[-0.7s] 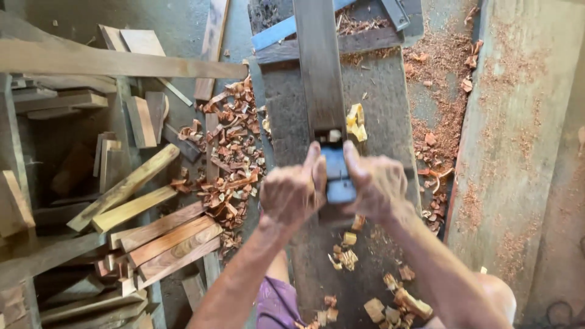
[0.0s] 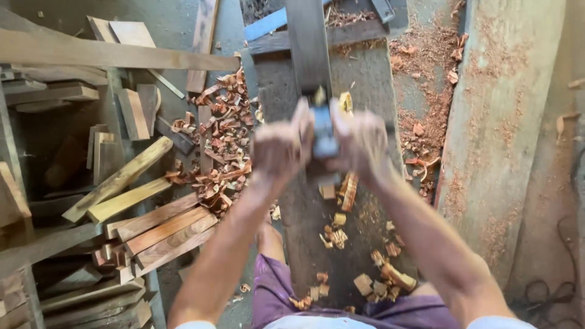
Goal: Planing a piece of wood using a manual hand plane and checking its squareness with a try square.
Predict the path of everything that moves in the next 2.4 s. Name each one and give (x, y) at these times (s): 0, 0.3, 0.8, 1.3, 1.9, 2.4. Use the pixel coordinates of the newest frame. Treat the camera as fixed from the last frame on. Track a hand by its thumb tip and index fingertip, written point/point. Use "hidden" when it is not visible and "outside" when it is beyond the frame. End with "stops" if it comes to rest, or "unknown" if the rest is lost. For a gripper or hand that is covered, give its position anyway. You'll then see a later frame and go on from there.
long wooden hand plane: (314, 69) (322, 167) (316, 32) (327, 3) (365, 198) (365, 198)
pale square wooden stick: (327, 190) (327, 190) (327, 190) (327, 190) (307, 129) (295, 201)
blue metal try square: (272, 21) (272, 21) (272, 21) (272, 21) (272, 21) outside
left hand: (311, 122)/(303, 103) (322, 231)/(316, 211) (306, 85)/(302, 73) (276, 47)/(277, 28) (315, 205)/(294, 181) (285, 271)/(271, 241)
right hand: (324, 161)/(338, 105) (328, 272)/(348, 208) (322, 118)/(337, 78) (324, 78)/(345, 58) (406, 174)/(406, 180) (431, 1)/(440, 13)

